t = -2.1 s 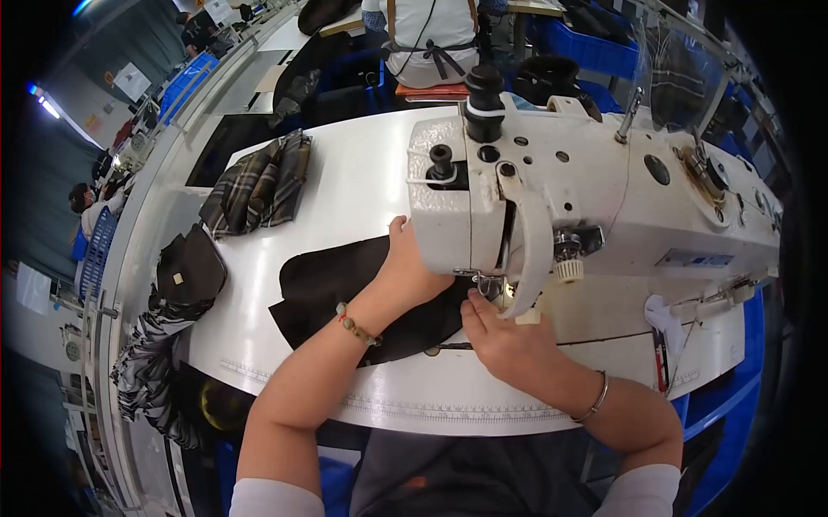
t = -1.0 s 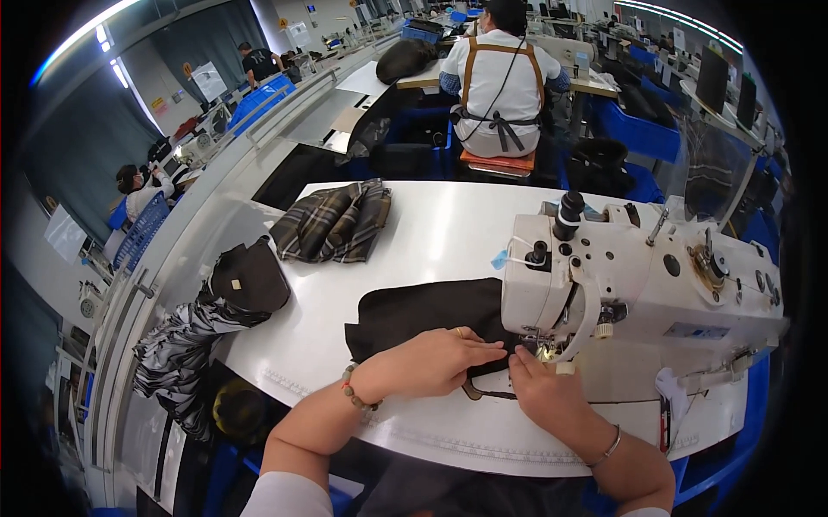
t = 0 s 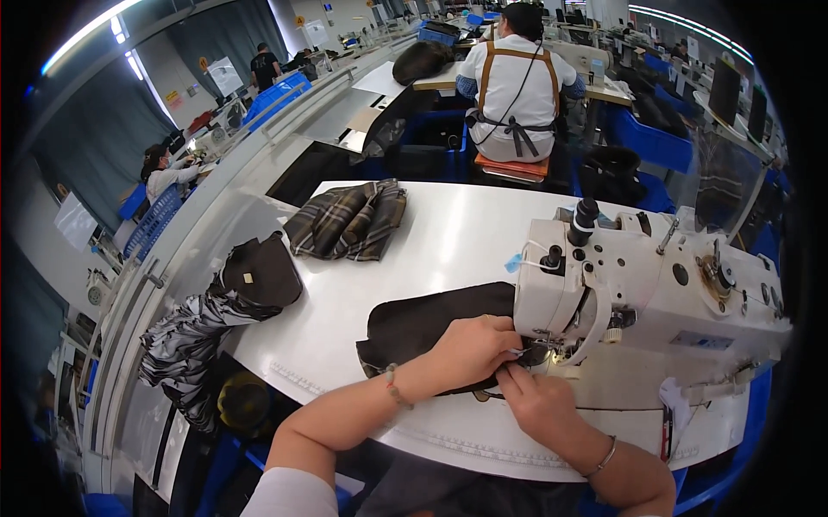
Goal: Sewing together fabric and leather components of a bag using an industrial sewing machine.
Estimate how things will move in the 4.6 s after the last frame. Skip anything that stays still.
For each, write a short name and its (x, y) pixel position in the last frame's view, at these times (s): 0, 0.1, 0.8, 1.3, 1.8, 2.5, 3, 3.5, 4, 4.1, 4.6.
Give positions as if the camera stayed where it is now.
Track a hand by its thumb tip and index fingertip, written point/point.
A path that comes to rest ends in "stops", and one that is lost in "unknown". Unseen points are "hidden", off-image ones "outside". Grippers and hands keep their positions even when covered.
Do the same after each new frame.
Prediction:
dark brown bag panel with a small label: (440, 326) (440, 326) (440, 333) (438, 334) (438, 332) (438, 340) (439, 336) (437, 338) (438, 341) (439, 341) (448, 353)
left hand: (510, 357)/(517, 347) (508, 360)/(517, 350) (501, 359)/(512, 351) (500, 353)/(507, 345) (498, 371)/(508, 361) (497, 383)/(513, 369) (496, 376)/(509, 360) (492, 375)/(508, 357) (500, 376)/(510, 365) (500, 377)/(508, 365) (478, 383)/(508, 367)
right hand: (514, 392)/(506, 373) (512, 392)/(505, 375) (519, 400)/(518, 387) (517, 402)/(513, 394) (513, 407)/(512, 388) (508, 410)/(509, 394) (508, 402)/(505, 378) (507, 404)/(505, 376) (508, 406)/(506, 381) (510, 403)/(509, 378) (481, 421)/(488, 401)

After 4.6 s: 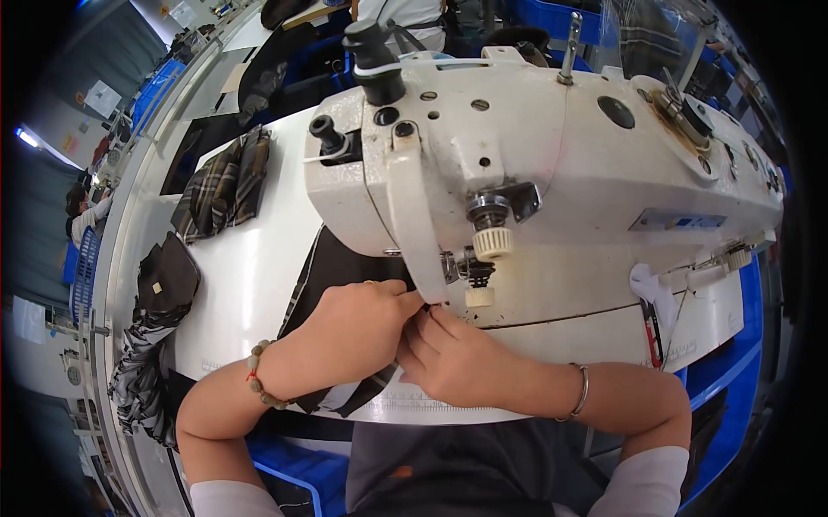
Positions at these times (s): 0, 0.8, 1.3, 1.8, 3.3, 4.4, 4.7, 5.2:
dark brown bag panel with a small label: (347, 297) (351, 319) (356, 320) (354, 316) (365, 327) (352, 273) (349, 259) (353, 264)
left hand: (394, 322)/(424, 293) (404, 333)/(410, 323) (414, 317)/(421, 295) (398, 345)/(425, 309) (400, 389)/(421, 355) (416, 333)/(434, 312) (414, 308)/(432, 283) (410, 326)/(434, 301)
right hand: (415, 364)/(413, 339) (434, 373)/(434, 353) (446, 356)/(450, 348) (443, 368)/(444, 350) (441, 396)/(439, 372) (448, 362)/(442, 341) (451, 345)/(444, 325) (444, 364)/(436, 338)

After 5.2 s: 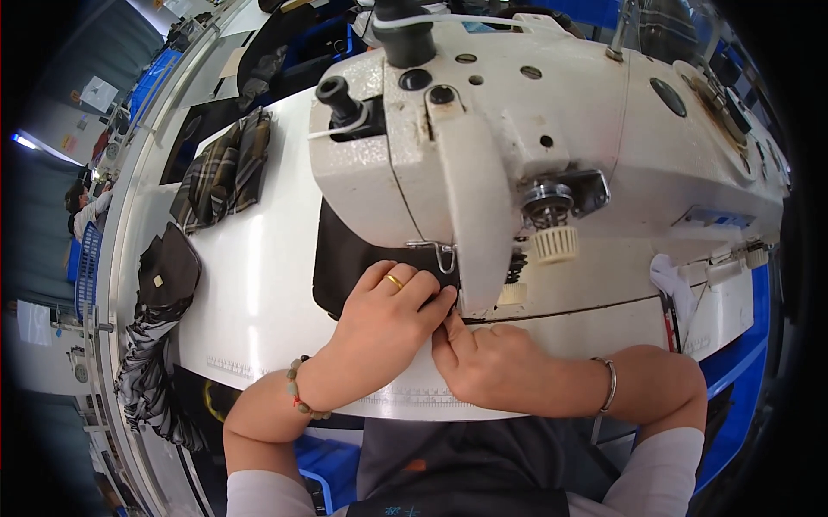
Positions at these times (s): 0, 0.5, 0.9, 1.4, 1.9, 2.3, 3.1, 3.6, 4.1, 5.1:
dark brown bag panel with a small label: (362, 252) (350, 239) (346, 235) (352, 251) (345, 240) (341, 224) (338, 239) (337, 251) (342, 251) (341, 256)
left hand: (423, 317)/(450, 290) (417, 289)/(436, 266) (420, 277)/(432, 264) (420, 308)/(448, 276) (425, 292)/(437, 272) (422, 282)/(438, 257) (425, 300)/(443, 265) (433, 297)/(443, 268) (423, 318)/(433, 297) (425, 324)/(429, 301)
right hand: (459, 356)/(451, 329) (464, 322)/(455, 297) (453, 338)/(440, 311) (449, 339)/(437, 318) (454, 328)/(441, 302) (458, 320)/(440, 287) (455, 332)/(448, 311) (455, 332)/(455, 318) (460, 359)/(459, 348) (457, 375)/(460, 362)

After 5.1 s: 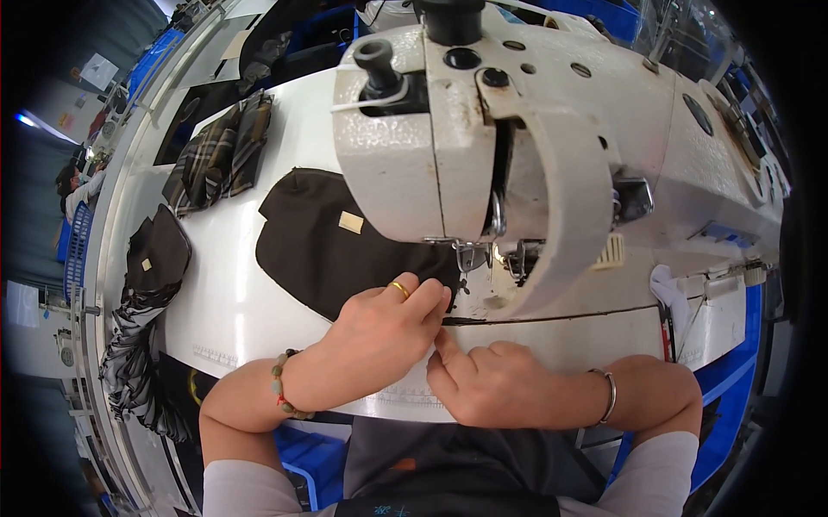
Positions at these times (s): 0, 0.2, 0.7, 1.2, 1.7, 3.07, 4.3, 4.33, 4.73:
dark brown bag panel with a small label: (342, 246) (346, 246) (339, 239) (371, 369) (381, 376) (381, 366) (327, 239) (328, 235) (337, 232)
left hand: (425, 321)/(431, 297) (424, 318)/(432, 295) (436, 279)/(433, 271) (406, 305)/(372, 280) (420, 324)/(421, 290) (421, 310)/(423, 301) (421, 255)/(417, 248) (424, 251)/(415, 253) (435, 257)/(442, 239)
right hand: (455, 375)/(459, 361) (458, 373)/(458, 359) (451, 362)/(449, 351) (441, 319)/(470, 314) (444, 315)/(459, 312) (440, 321)/(450, 307) (463, 288)/(444, 261) (461, 286)/(443, 261) (476, 297)/(463, 262)

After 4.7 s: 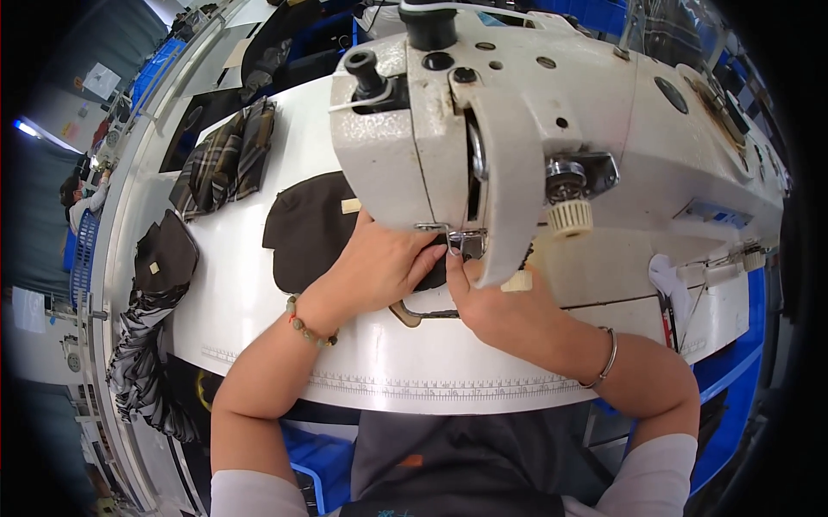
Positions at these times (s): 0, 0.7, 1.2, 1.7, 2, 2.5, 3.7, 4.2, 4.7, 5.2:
dark brown bag panel with a small label: (339, 233) (350, 214) (344, 252) (386, 302) (389, 301) (392, 301) (375, 242) (354, 234) (350, 236) (349, 257)
left hand: (435, 254)/(441, 237) (428, 276)/(438, 259) (428, 280)/(442, 252) (451, 339)/(446, 288) (429, 400)/(436, 358) (425, 412)/(429, 397) (431, 294)/(446, 274) (426, 285)/(439, 272) (430, 280)/(441, 262) (454, 310)/(445, 283)
right hand: (476, 292)/(462, 259) (482, 301)/(459, 262) (482, 300)/(460, 267) (488, 296)/(484, 282) (495, 350)/(493, 344) (467, 397)/(464, 389) (474, 313)/(474, 305) (478, 295)/(486, 287) (494, 278)/(496, 278) (494, 281)/(496, 282)

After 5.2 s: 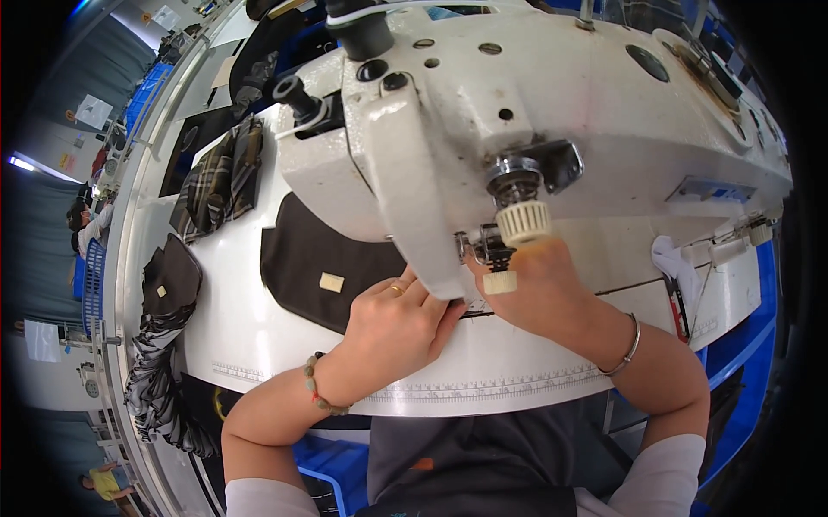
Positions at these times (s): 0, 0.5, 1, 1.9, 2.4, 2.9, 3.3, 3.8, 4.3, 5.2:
dark brown bag panel with a small label: (347, 265) (355, 274) (345, 288) (712, 422) (715, 410) hidden hidden hidden hidden hidden
plaid fabric piece: (206, 184) (206, 184) (206, 184) (206, 184) (206, 184) (206, 184) (218, 184) (170, 179) (322, 258) (371, 311)
plaid fabric piece: hidden hidden hidden hidden hidden hidden hidden hidden (192, 224) (191, 188)
left hand: (454, 310)/(443, 283) (464, 309)/(454, 289) (431, 311)/(433, 300) (330, 320)/(325, 307) (328, 336)/(325, 325) (247, 220)/(233, 205) (194, 189)/(195, 194) (151, 189)/(157, 193) (370, 328)/(359, 326) (156, 200)/(147, 205)
right hand: (493, 276)/(495, 278) (494, 274)/(496, 272) (445, 280)/(459, 281) (720, 461)/(726, 452) (700, 378)/(724, 366) unknown

